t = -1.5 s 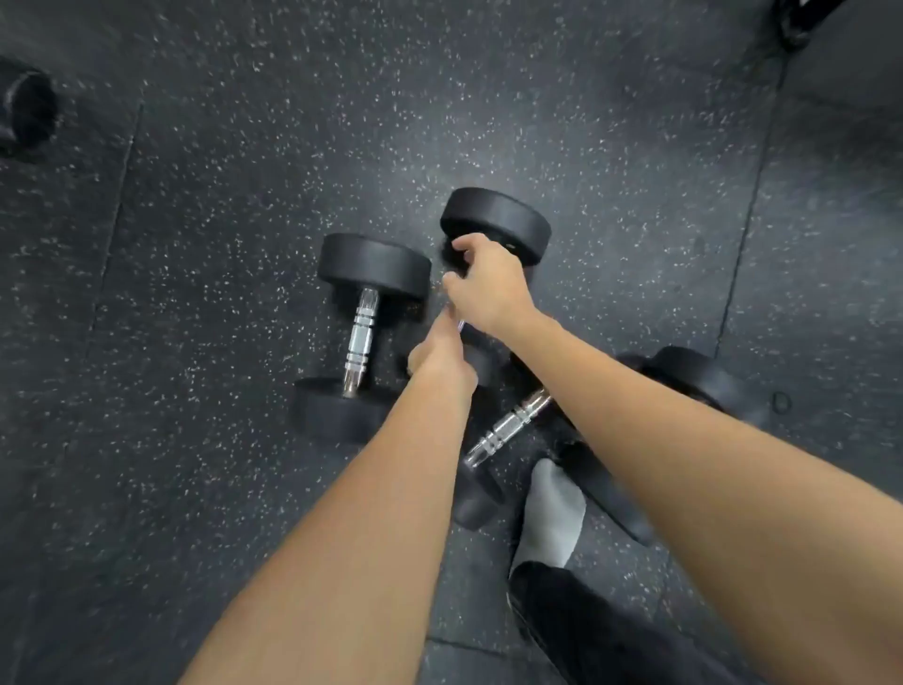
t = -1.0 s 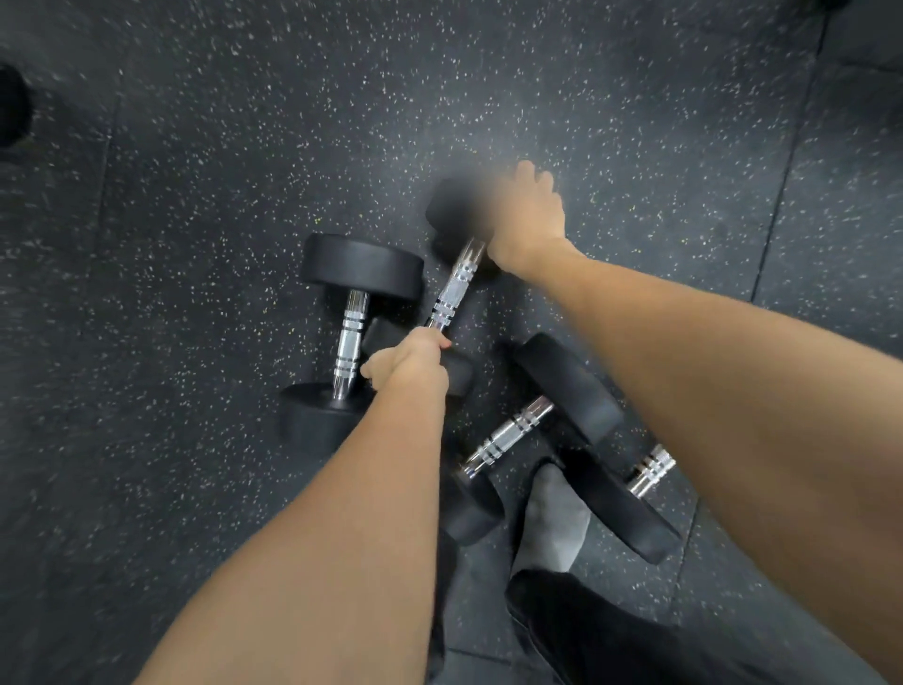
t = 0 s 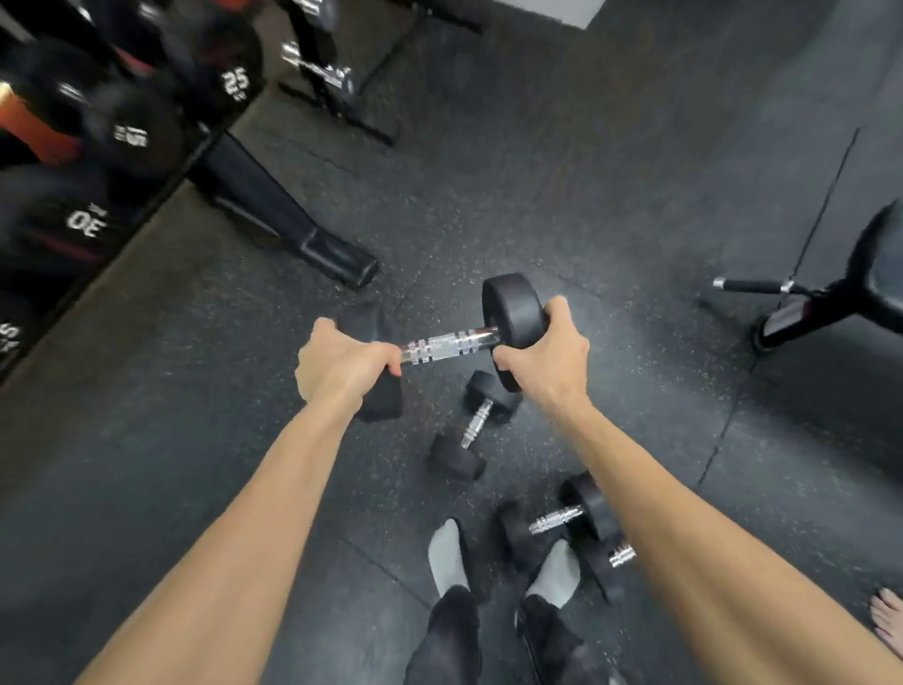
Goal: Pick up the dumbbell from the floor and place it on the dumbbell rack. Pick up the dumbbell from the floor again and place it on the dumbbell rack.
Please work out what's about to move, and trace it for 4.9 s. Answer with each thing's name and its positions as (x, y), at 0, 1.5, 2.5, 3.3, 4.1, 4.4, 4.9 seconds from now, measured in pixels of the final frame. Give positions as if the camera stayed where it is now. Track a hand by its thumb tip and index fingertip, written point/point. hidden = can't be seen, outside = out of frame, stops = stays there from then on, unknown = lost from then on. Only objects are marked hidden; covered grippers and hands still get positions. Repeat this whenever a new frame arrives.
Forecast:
black dumbbell with chrome handle: (446, 346) outside outside outside stops
left hand: (402, 357)/(340, 326) outside outside outside outside outside outside
right hand: (501, 352)/(537, 331) outside outside outside outside outside outside

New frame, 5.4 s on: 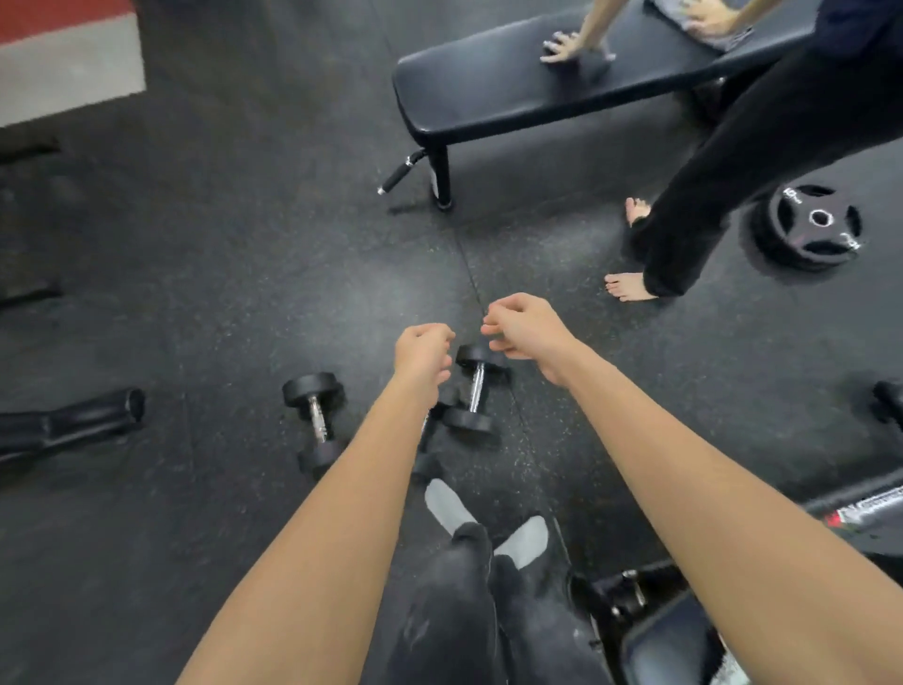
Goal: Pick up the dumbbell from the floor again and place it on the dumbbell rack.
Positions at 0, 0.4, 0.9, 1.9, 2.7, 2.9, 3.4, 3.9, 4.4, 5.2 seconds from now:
black dumbbell with chrome handle: (477, 387) (477, 387) (474, 393) (420, 390) hidden hidden hidden hidden outside outside
left hand: (452, 337)/(450, 331) (455, 397)/(451, 403) (470, 394)/(464, 419) (412, 416)/(387, 420) unknown
right hand: (490, 315)/(485, 315) (472, 353)/(475, 347) (466, 371)/(471, 348) (443, 367)/(437, 345) unknown

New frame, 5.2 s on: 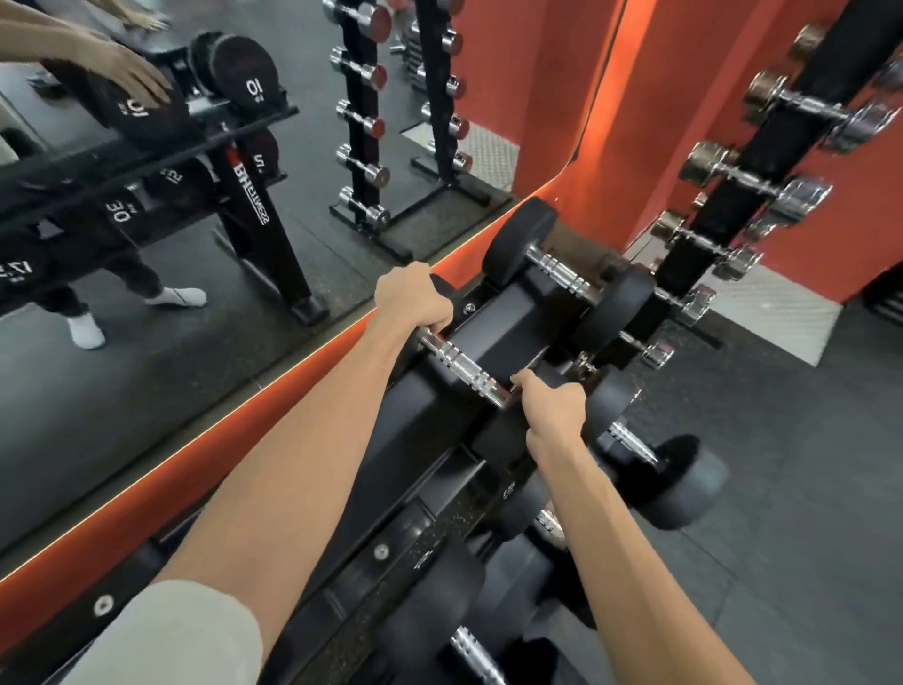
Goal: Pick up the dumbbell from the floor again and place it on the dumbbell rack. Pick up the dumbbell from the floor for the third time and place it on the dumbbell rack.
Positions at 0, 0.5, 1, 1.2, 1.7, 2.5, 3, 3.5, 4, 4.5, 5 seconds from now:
left hand: (437, 332)/(432, 302) (508, 330)/(495, 304) outside outside unknown
right hand: (514, 373)/(549, 389) (556, 378)/(565, 372) outside outside unknown

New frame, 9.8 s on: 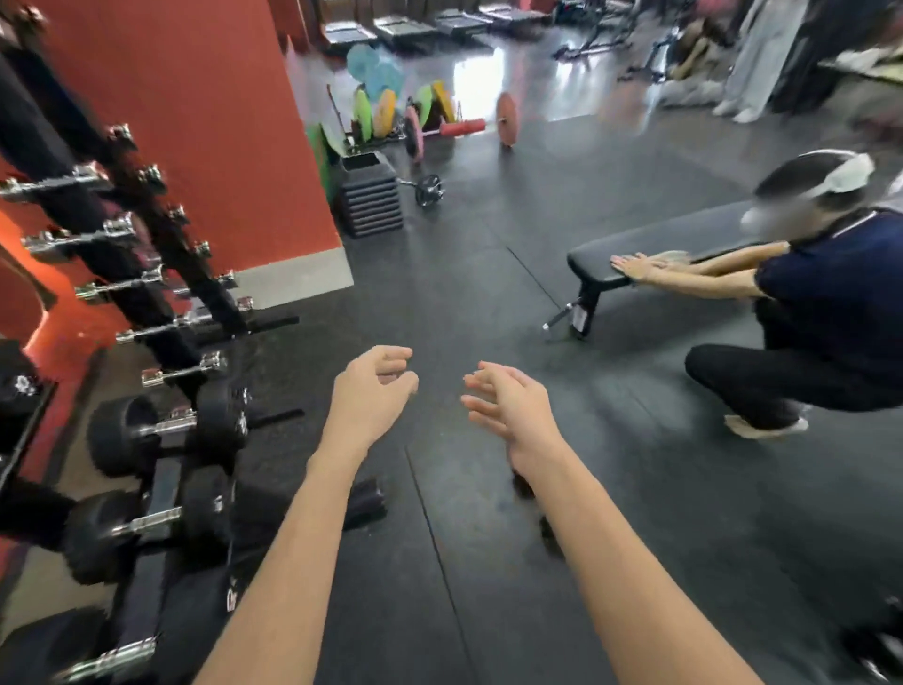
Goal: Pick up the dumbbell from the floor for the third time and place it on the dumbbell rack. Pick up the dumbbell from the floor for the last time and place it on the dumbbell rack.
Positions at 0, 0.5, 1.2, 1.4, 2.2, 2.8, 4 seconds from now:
black dumbbell with chrome handle: (540, 508) (540, 508) (540, 508) (540, 508) (540, 497) (526, 440) outside
left hand: (409, 383)/(415, 354) (598, 382)/(606, 374) (553, 438)/(552, 432) (548, 455)/(540, 439) (534, 472)/(530, 461) (507, 424)/(500, 413) outside
right hand: (481, 372)/(476, 372) (678, 401)/(674, 401) (588, 469)/(586, 479) (573, 478)/(578, 507) (552, 499)/(569, 511) (542, 440)/(565, 439) outside

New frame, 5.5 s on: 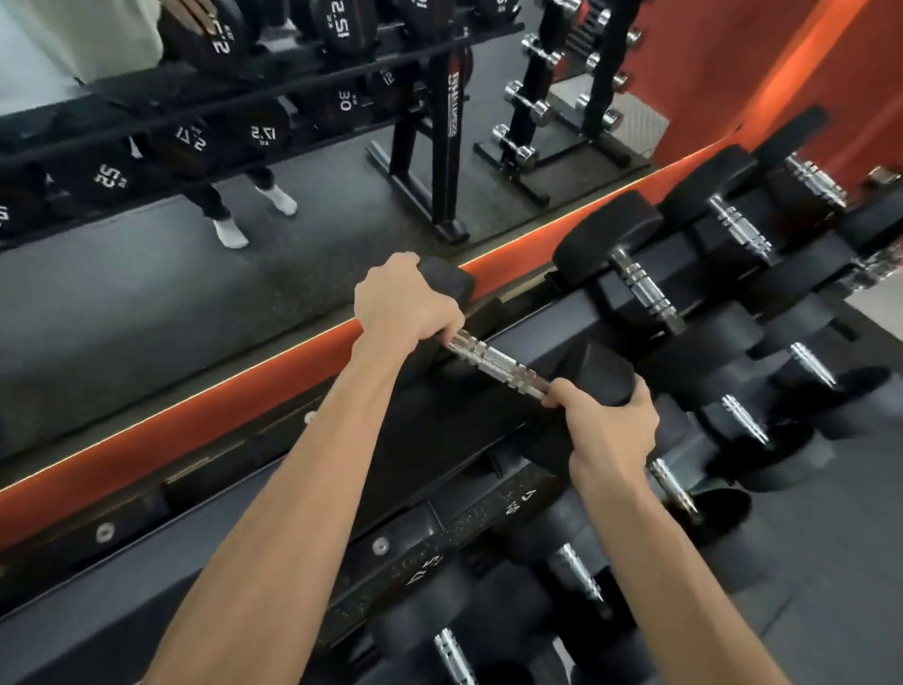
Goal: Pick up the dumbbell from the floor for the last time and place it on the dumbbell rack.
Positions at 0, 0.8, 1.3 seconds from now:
black dumbbell with chrome handle: (498, 364) (505, 342) (519, 374)
left hand: (450, 331)/(420, 264) (469, 284)/(462, 241) (515, 308)/(497, 258)
right hand: (546, 391)/(611, 364) (527, 360)/(576, 374) (546, 401)/(569, 420)

